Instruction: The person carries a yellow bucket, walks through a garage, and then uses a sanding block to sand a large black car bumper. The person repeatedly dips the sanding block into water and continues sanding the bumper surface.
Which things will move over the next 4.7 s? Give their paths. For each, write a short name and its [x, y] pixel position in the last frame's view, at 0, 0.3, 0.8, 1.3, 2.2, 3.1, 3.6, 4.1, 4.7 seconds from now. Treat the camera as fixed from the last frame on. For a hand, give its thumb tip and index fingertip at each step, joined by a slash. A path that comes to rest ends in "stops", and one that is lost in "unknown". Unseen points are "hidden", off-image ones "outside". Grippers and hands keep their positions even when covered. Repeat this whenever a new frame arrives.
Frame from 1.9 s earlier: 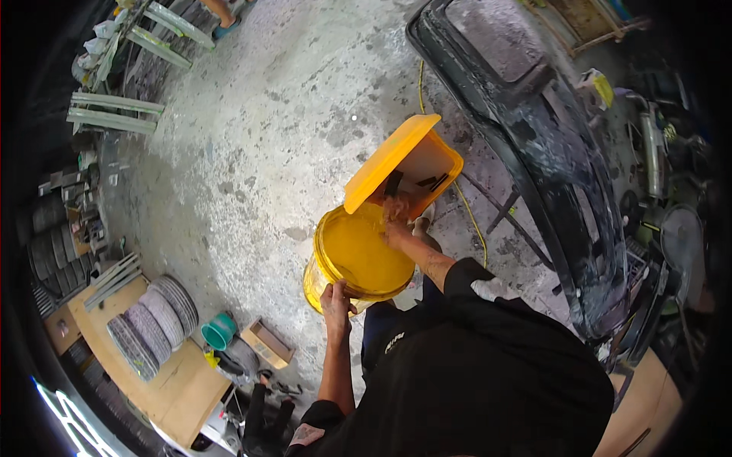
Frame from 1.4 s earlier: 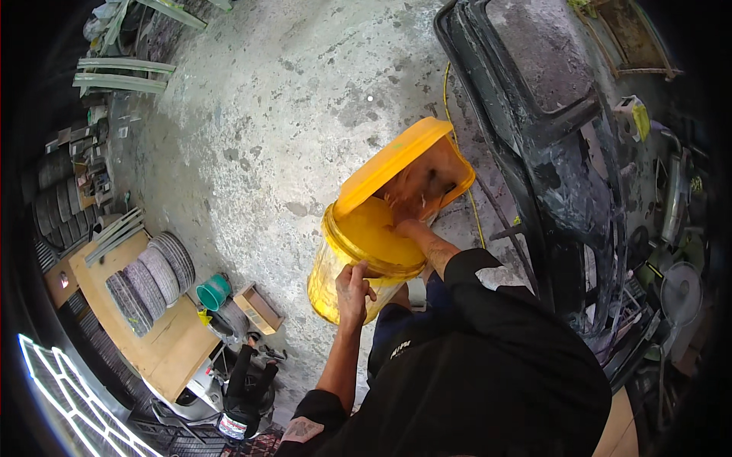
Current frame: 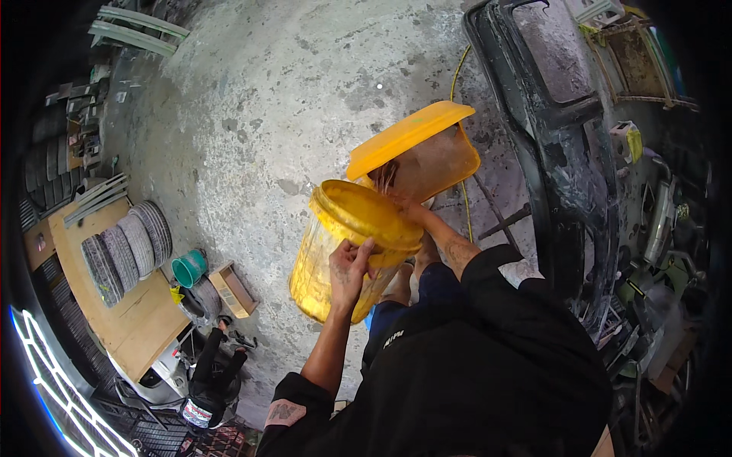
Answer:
yellow bucket: [352, 249] [315, 267] [291, 297] [335, 306] [272, 318] [191, 285] [117, 229] [97, 200] [70, 188]
left hand: [371, 240]/[369, 251] [308, 311]/[305, 302] [314, 314]/[305, 314] [369, 299]/[358, 298] [273, 329]/[277, 331] [185, 295]/[197, 296] [118, 244]/[123, 242] [96, 210]/[100, 207] [71, 193]/[73, 191]
right hand: [395, 214]/[381, 198] [357, 245]/[351, 219] [464, 279]/[467, 275] [416, 290]/[419, 288] [369, 254]/[376, 251] [163, 114]/[172, 114] [154, 108]/[161, 110] [88, 103]/[91, 102] [91, 111]/[92, 110]

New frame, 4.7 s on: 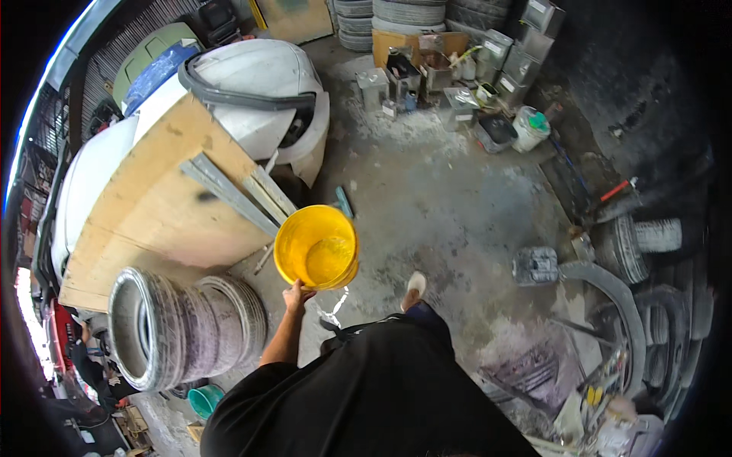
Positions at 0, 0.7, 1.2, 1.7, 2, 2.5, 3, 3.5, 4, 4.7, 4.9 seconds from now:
yellow bucket: [317, 248] [331, 51] [297, 6] [286, 9] [287, 15] [242, 17] [233, 26] [251, 8] [268, 1] outside outside
left hand: [299, 276]/[305, 281] [314, 64]/[320, 69] [288, 13]/[292, 17] [280, 13]/[283, 16] [280, 18]/[284, 20] [244, 17]/[246, 19] [229, 26]/[231, 28] [243, 12]/[245, 14] [256, 2]/[257, 4] outside outside
right hand: [463, 365]/[462, 369] [471, 149]/[473, 155] [428, 65]/[428, 69] [397, 48]/[401, 51] [363, 26]/[364, 30] [322, 12]/[324, 14] [304, 13]/[304, 13] [280, 20]/[281, 22] [258, 24]/[257, 28] [278, 11]/[279, 14] [294, 5]/[295, 9]

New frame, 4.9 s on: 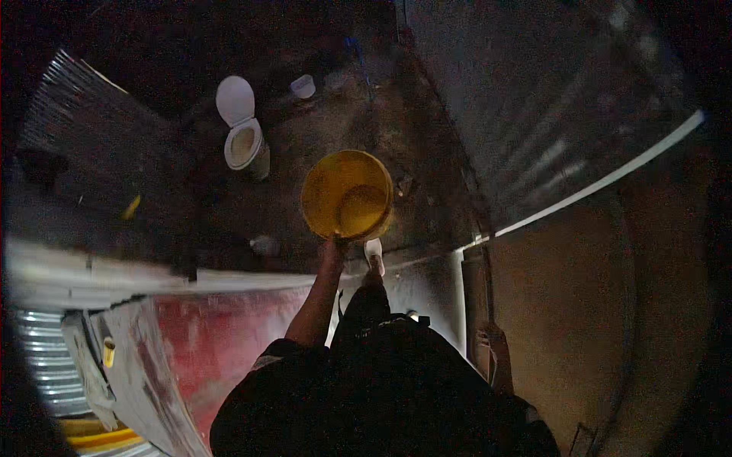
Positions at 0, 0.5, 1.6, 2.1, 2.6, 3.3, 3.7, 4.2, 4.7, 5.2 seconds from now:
yellow bucket: [348, 197] [323, 145] [363, 119] [360, 108] [360, 108] hidden hidden hidden hidden hidden
left hand: [341, 234]/[341, 231] [313, 156]/[316, 161] [347, 102]/[348, 106] [354, 109]/[354, 113] [396, 135]/[389, 142] [478, 290]/[474, 287] [477, 354]/[477, 350] [477, 389]/[473, 385] [499, 430]/[496, 425] outside
right hand: [486, 325]/[480, 324] [471, 277]/[466, 283] [387, 196]/[385, 207] [346, 213]/[348, 216] [367, 268]/[367, 265] [340, 317]/[338, 312] [355, 398]/[353, 393] outside outside outside

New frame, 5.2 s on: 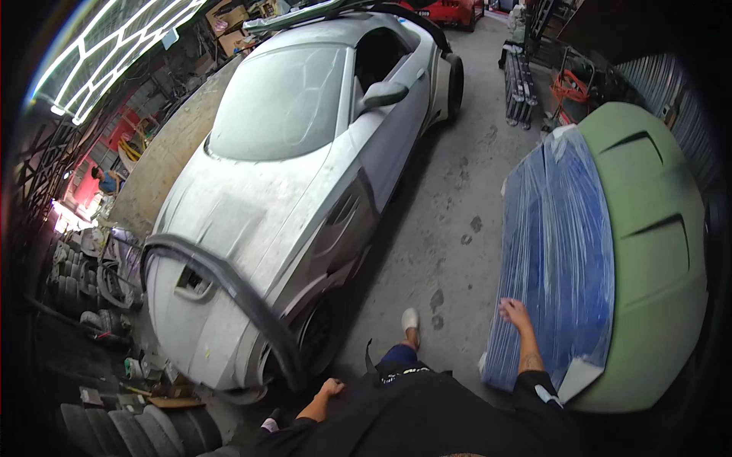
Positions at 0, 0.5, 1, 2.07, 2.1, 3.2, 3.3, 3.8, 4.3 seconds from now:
left hand: [347, 384]/[346, 386] [406, 206]/[402, 208] [442, 142]/[438, 148] [468, 53]/[468, 55] [468, 53]/[467, 55] [430, 42]/[431, 44] [429, 43]/[430, 45] [376, 35]/[376, 36] [374, 39]/[376, 41]
right hand: [502, 301]/[500, 302] [514, 302]/[511, 307] [534, 143]/[532, 147] [523, 64]/[524, 67] [522, 59]/[523, 61] [448, 22]/[450, 24] [436, 19]/[437, 21] [410, 27]/[411, 29] [355, 29]/[356, 30]

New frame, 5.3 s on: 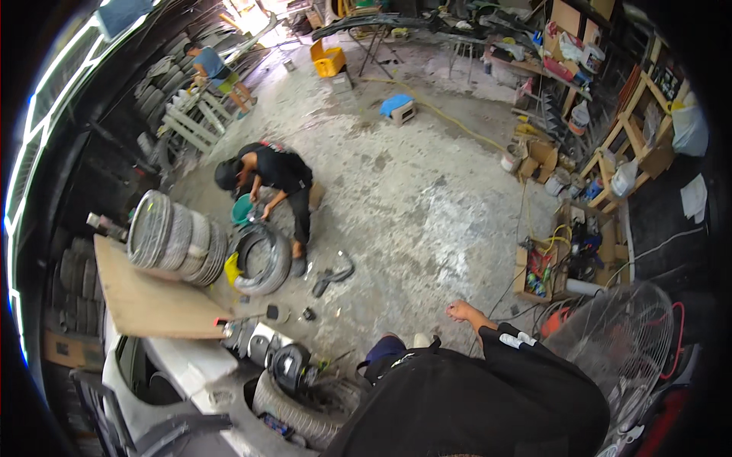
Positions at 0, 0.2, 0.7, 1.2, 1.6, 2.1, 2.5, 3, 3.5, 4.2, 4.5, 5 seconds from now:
left hand: [359, 399]/[362, 403] [353, 335]/[354, 341] [382, 140]/[381, 147] [392, 132]/[391, 135] [398, 93]/[397, 97] [391, 64]/[393, 68] [419, 72]/[422, 74] [392, 63]/[394, 66] [368, 63]/[371, 66] [338, 51]/[337, 53] [339, 58]/[332, 64] [339, 54]/[338, 56]
right hand: [444, 312]/[445, 314] [477, 262]/[477, 266] [488, 233]/[485, 239] [501, 106]/[499, 108] [481, 83]/[483, 84] [466, 47]/[465, 49] [436, 36]/[438, 39] [445, 49]/[449, 53] [401, 30]/[402, 32] [364, 18]/[364, 15] stops

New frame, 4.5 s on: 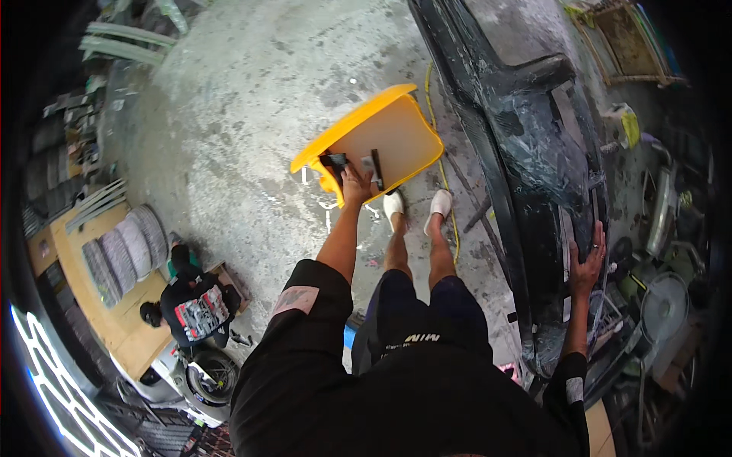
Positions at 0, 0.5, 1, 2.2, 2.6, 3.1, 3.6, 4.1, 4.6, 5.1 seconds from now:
black rectangular sanding block: hidden hidden hidden [407, 142] [390, 149] [421, 145] [380, 135] [417, 132] stops
long dark sanding block: [341, 169] [381, 163] [378, 170] [378, 170] [378, 170] [406, 159] hidden hidden hidden hidden
small sanding block with sandpaper: [367, 166] [367, 166] [367, 166] hidden hidden hidden hidden hidden hidden [380, 141]
left hand: [375, 172]/[349, 161] [393, 153]/[387, 150] [366, 147]/[362, 136] [382, 157]/[381, 157] [372, 140]/[373, 140] [409, 172]/[405, 166] [356, 159]/[350, 153] [360, 144]/[361, 146] [413, 157]/[409, 154] [390, 150]/[390, 147]
right hand: [573, 241]/[599, 222] [587, 259]/[610, 237] [423, 228]/[423, 207] [399, 145]/[409, 141] [381, 153]/[387, 152] [413, 144]/[422, 143] [375, 132]/[386, 120] [386, 155]/[393, 158] [400, 150]/[408, 137] [405, 162]/[412, 153]

